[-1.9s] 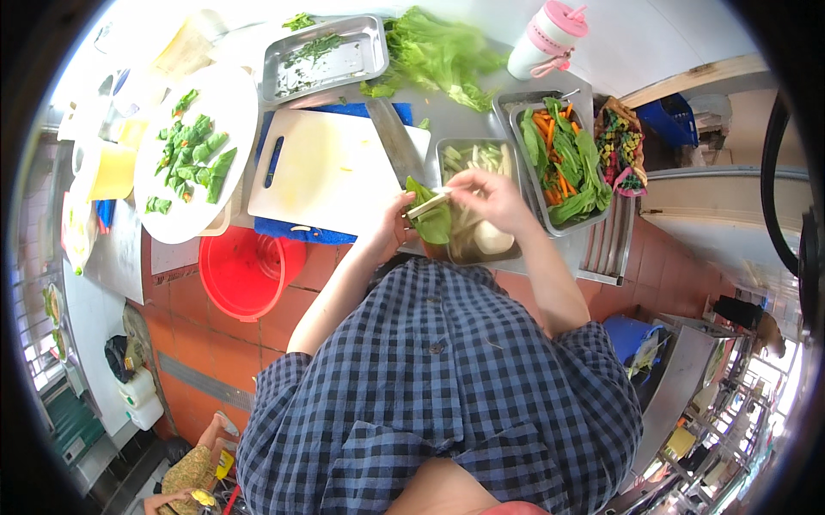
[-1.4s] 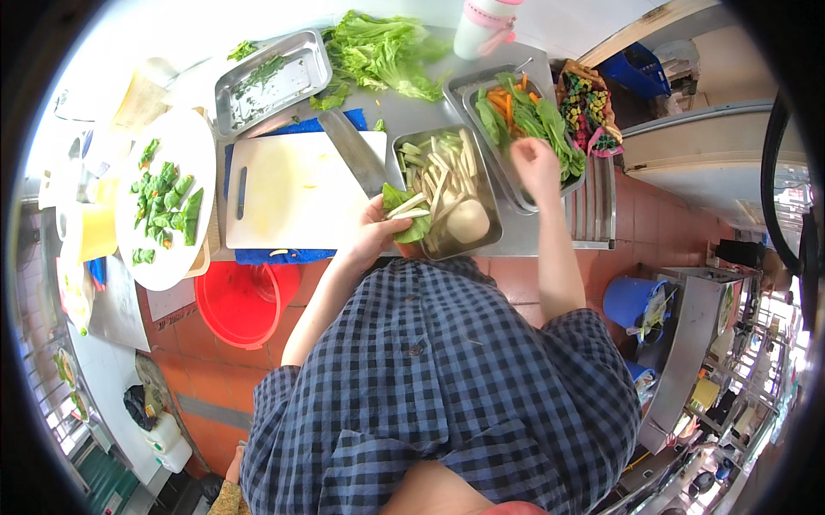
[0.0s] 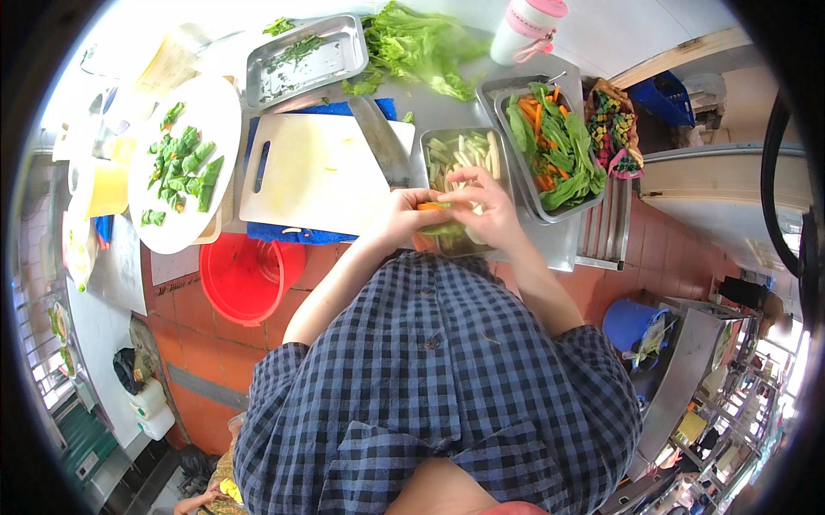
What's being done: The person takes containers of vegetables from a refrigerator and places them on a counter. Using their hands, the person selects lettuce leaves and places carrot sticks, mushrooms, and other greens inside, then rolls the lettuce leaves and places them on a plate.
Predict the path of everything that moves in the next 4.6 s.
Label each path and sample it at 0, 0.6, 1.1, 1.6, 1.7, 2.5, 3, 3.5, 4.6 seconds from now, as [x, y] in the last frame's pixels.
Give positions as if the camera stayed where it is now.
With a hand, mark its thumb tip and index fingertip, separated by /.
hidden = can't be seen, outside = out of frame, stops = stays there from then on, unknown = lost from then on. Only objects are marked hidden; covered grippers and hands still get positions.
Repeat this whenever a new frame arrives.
green lettuce leaf: [441, 224] [442, 211] [442, 213] [439, 204] [439, 203] [444, 206] [454, 213] [448, 219] [458, 206]
left hand: [445, 212]/[448, 203] [443, 205]/[439, 188] [443, 209]/[440, 192] [441, 210]/[441, 193] [441, 210]/[441, 193] [445, 217]/[445, 195] [447, 220]/[446, 206] [442, 219]/[444, 210] [451, 210]/[451, 190]
right hand: [453, 210]/[444, 198] [453, 208]/[444, 185] [450, 202]/[446, 187] [453, 213]/[447, 200] [455, 214]/[450, 202] [457, 215]/[450, 197] [461, 223]/[456, 212] [543, 169]/[546, 163] [559, 118]/[551, 115]

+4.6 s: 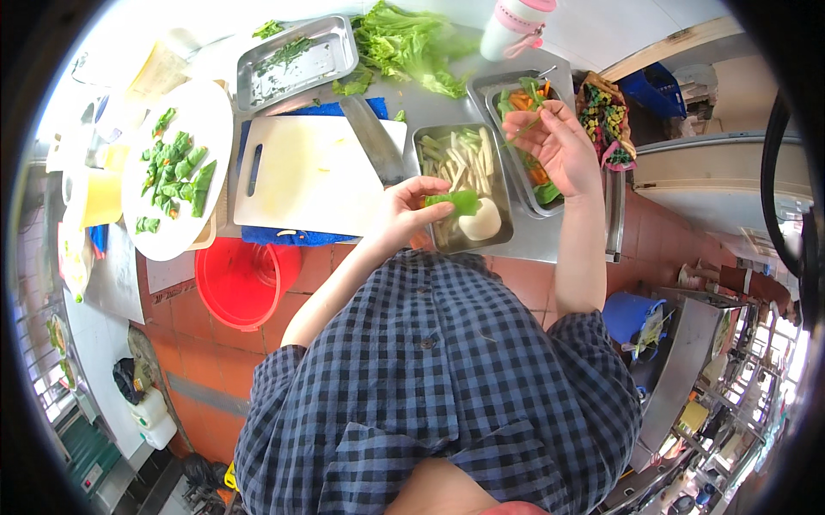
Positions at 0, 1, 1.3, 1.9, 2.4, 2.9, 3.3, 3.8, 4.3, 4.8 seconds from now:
green lettuce leaf: [452, 202] [423, 226] [432, 230] [441, 216] [420, 154] [425, 177] [423, 178] [420, 181] [418, 190] [354, 167]
thin green stem: [536, 103] [350, 148] stops
left hand: [445, 206]/[445, 187] [415, 230]/[415, 210] [424, 233]/[424, 215] [430, 216]/[438, 213] [407, 150]/[419, 150] [436, 191]/[434, 180] [435, 187]/[434, 178] [430, 193]/[428, 182] [429, 196]/[427, 191] [363, 171]/[359, 167]
right hand: [550, 111]/[543, 108] [529, 161]/[536, 160] [541, 164]/[546, 165] [594, 119]/[588, 118] [463, 218]/[463, 216] [443, 181]/[442, 175] [447, 180]/[444, 174] [441, 184]/[441, 180] [435, 194]/[439, 187] [515, 176]/[517, 171]

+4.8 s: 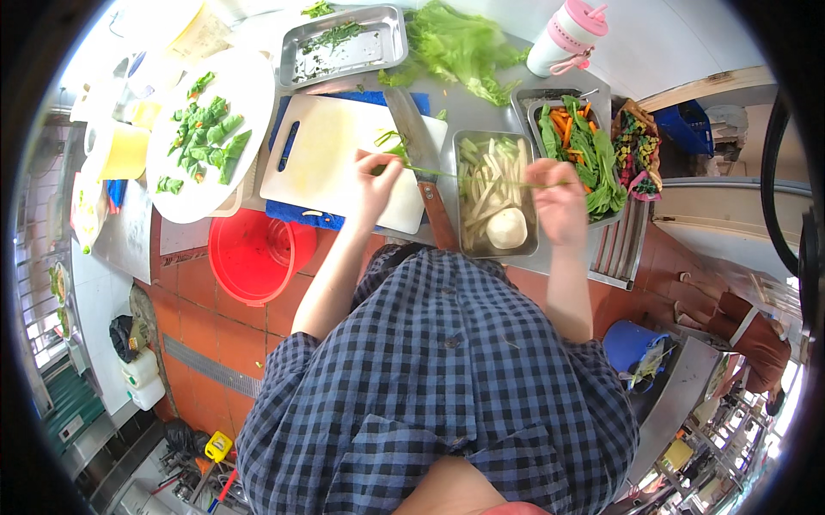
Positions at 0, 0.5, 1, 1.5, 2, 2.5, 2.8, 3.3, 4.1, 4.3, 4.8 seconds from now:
green lettuce leaf: [391, 158] [326, 165] [351, 166] [427, 190] [439, 184] [439, 174] [445, 170] [452, 197] [454, 215] [422, 190] [332, 167]
long thin green stem: [445, 174] [340, 164] stops
left hand: [400, 164]/[396, 159] [334, 166]/[327, 167] [350, 178]/[349, 147] [432, 199]/[437, 169] [440, 194]/[439, 175] [437, 184]/[435, 169] [435, 175]/[436, 166] [441, 203]/[442, 192] [437, 213]/[440, 209] [427, 195]/[426, 191] [320, 184]/[321, 171]
right hand: [549, 191]/[553, 186] [670, 222]/[666, 220] [537, 172]/[534, 167] [441, 181]/[442, 176] [450, 191]/[447, 174] [459, 195]/[463, 179] [455, 197]/[467, 187] [447, 180]/[447, 170] [447, 182]/[457, 170] [438, 195]/[442, 180] [462, 168]/[470, 155]

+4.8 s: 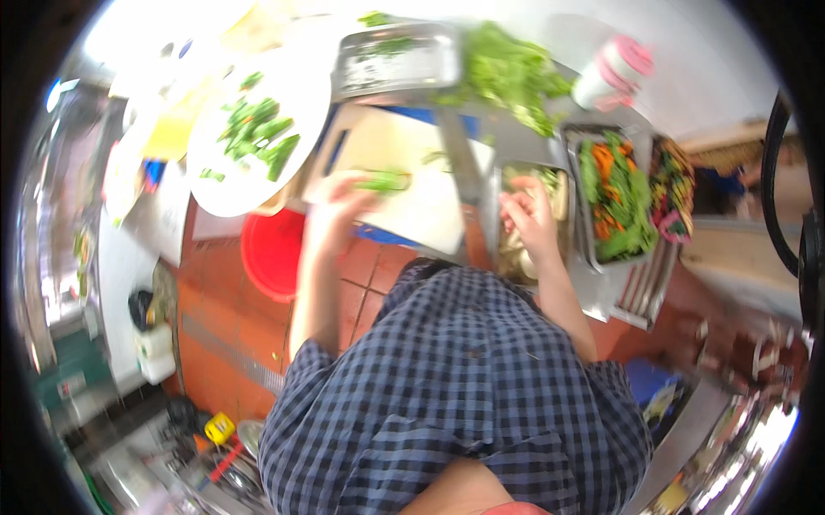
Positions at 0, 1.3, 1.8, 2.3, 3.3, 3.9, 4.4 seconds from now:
green lettuce leaf: [380, 182] [243, 194] stops
green lettuce leaf: hidden [512, 213] [504, 227] [511, 234] [487, 234] [476, 232] [486, 234]
left hand: [365, 196]/[367, 183] [499, 210]/[505, 203] [495, 204]/[503, 212] [514, 234]/[515, 230] [491, 224]/[496, 227] [478, 214]/[485, 217] [475, 201]/[492, 211]
right hand: [503, 197]/[513, 184] [535, 225]/[538, 215] [524, 226]/[522, 215] [527, 215]/[526, 214] [535, 202]/[531, 203] [539, 205]/[545, 198] [553, 200]/[548, 191]

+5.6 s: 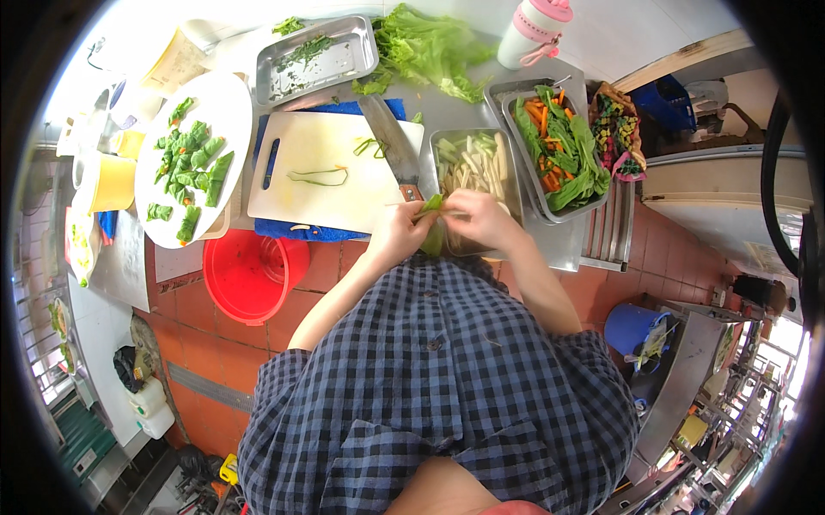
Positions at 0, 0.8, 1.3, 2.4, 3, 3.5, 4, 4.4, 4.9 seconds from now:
green lettuce leaf: [433, 224] [418, 212] [416, 207] [420, 209] [419, 209] [435, 202] [439, 205] [442, 217] [438, 225]
pale vegetable stick: hidden hidden hidden [425, 195] [421, 193] [430, 188] [435, 194] [439, 199] [433, 211]
pale vegetable stick: hidden hidden hidden hidden [413, 188] [426, 182] [431, 188] [435, 193] [430, 205]
left hand: [434, 214]/[430, 213] [414, 186]/[422, 190] [411, 182]/[420, 186] [418, 181]/[425, 185] [420, 204]/[423, 186] [418, 195]/[433, 177] [442, 189]/[448, 181] [444, 203]/[445, 187] [438, 221]/[441, 201]
right hand: [449, 221]/[445, 209] [471, 152]/[481, 149] [480, 145]/[487, 140] [447, 151]/[453, 144] [447, 156]/[446, 146] [452, 176]/[447, 166] [455, 187]/[458, 185] [499, 162]/[503, 160] [538, 114]/[542, 109]

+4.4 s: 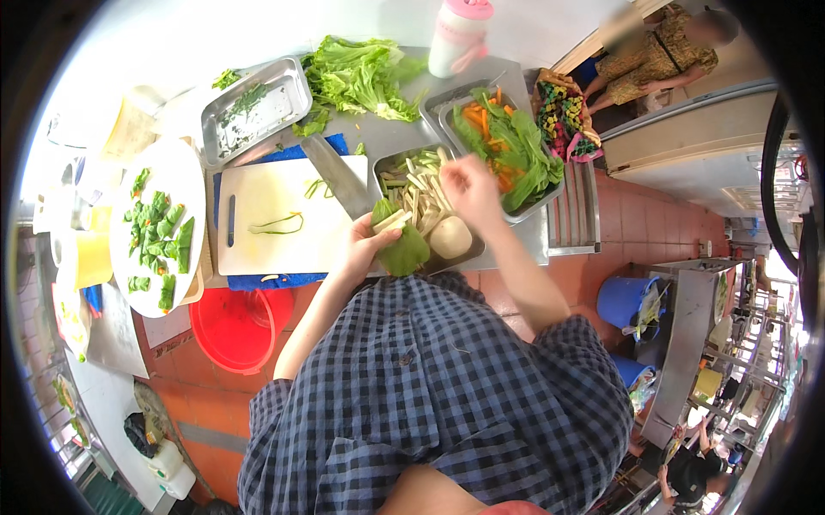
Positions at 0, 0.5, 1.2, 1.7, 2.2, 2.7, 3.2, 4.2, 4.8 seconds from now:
green lettuce leaf: [401, 242] [398, 251] [396, 248] [413, 238] [407, 246] [407, 225] [404, 240] [396, 248] [400, 241]
orange carrot stick: hidden hidden [467, 122] [407, 219] [393, 220] [381, 217] [385, 224] [378, 233] [376, 230]
left hand: [399, 229]/[399, 212] [397, 247]/[397, 226] [393, 240]/[394, 220] [415, 226]/[416, 209] [407, 229]/[409, 211] [407, 222]/[409, 197] [413, 230]/[407, 212] [395, 239]/[391, 220] [398, 232]/[394, 212]
right hand: [446, 177]/[449, 174] [482, 117]/[486, 112] [475, 124]/[477, 121] [423, 213]/[426, 205] [411, 224]/[399, 213] [427, 210]/[410, 181] [424, 206]/[418, 189] [402, 232]/[393, 215] [408, 230]/[399, 209]

